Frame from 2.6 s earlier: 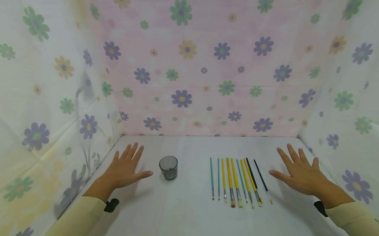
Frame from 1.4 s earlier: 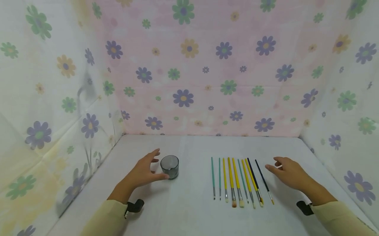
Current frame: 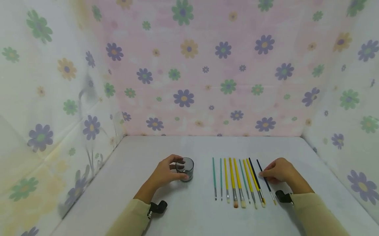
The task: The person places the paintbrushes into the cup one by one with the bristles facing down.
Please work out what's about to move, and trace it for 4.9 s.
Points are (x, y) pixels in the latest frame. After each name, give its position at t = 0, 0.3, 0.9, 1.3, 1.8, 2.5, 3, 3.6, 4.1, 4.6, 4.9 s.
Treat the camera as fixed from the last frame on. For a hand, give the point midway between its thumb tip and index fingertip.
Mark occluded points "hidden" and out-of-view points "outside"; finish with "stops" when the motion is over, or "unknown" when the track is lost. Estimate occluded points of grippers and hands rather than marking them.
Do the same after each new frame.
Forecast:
thin black paintbrush: (266, 180) (266, 181) (265, 181) (262, 176) (250, 160) (228, 148) (221, 148) (210, 147) (203, 151) (198, 159) (198, 160)
right hand: (259, 174) (259, 177) (260, 176) (257, 169) (244, 151) (224, 144) (217, 145) (207, 145) (201, 148) (195, 155) (195, 156)

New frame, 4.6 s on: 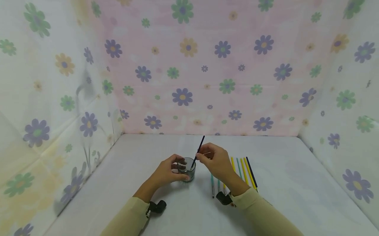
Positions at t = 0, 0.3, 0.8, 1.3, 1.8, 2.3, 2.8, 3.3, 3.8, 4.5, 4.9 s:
right hand: (193, 154) (193, 155) (193, 157) (195, 154) (201, 151) (217, 149) (228, 148) (239, 149) (248, 155) (250, 166) (247, 169)

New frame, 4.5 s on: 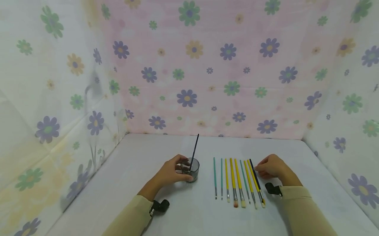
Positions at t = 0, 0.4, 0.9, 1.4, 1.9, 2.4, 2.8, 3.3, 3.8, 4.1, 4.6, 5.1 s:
dark navy paintbrush: (258, 182) (258, 182) (257, 182) (257, 181) (257, 182) (255, 177) (251, 170) (247, 163) (241, 155) (240, 147) (231, 144) (223, 141)
right hand: (254, 168) (251, 171) (249, 171) (249, 171) (249, 170) (247, 165) (245, 157) (242, 151) (239, 145) (238, 139) (231, 136) (223, 136)

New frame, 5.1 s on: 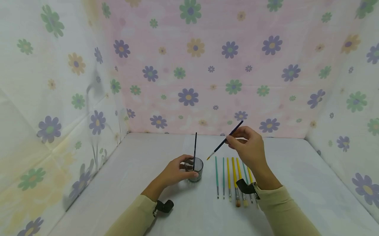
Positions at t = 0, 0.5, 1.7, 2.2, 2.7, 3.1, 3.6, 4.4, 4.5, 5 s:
dark navy paintbrush: (224, 141) (215, 146) (205, 158) (206, 158) (202, 155) stops
right hand: (225, 136) (216, 141) (205, 152) (203, 152) (205, 151) (208, 148) (214, 143) (229, 140) (230, 141) (242, 142)

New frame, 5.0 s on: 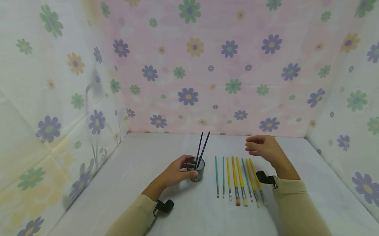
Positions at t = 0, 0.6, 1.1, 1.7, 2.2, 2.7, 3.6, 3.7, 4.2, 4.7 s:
yellow flat paintbrush: (258, 183) (258, 183) (258, 183) (258, 183) (259, 183) (259, 182) (258, 173) (258, 172) (254, 165) (245, 156)
right hand: (242, 142) (248, 152) (251, 163) (250, 170) (251, 172) (252, 170) (253, 159) (252, 158) (249, 150) (245, 142)

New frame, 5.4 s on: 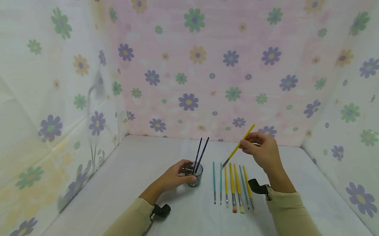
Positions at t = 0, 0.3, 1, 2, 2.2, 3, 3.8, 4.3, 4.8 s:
yellow flat paintbrush: (237, 147) (231, 146) (221, 148) (210, 161) (210, 161) (207, 162) (200, 159) stops
right hand: (237, 140) (232, 139) (222, 143) (209, 153) (209, 155) (207, 158) (218, 152) (225, 150) (234, 151)

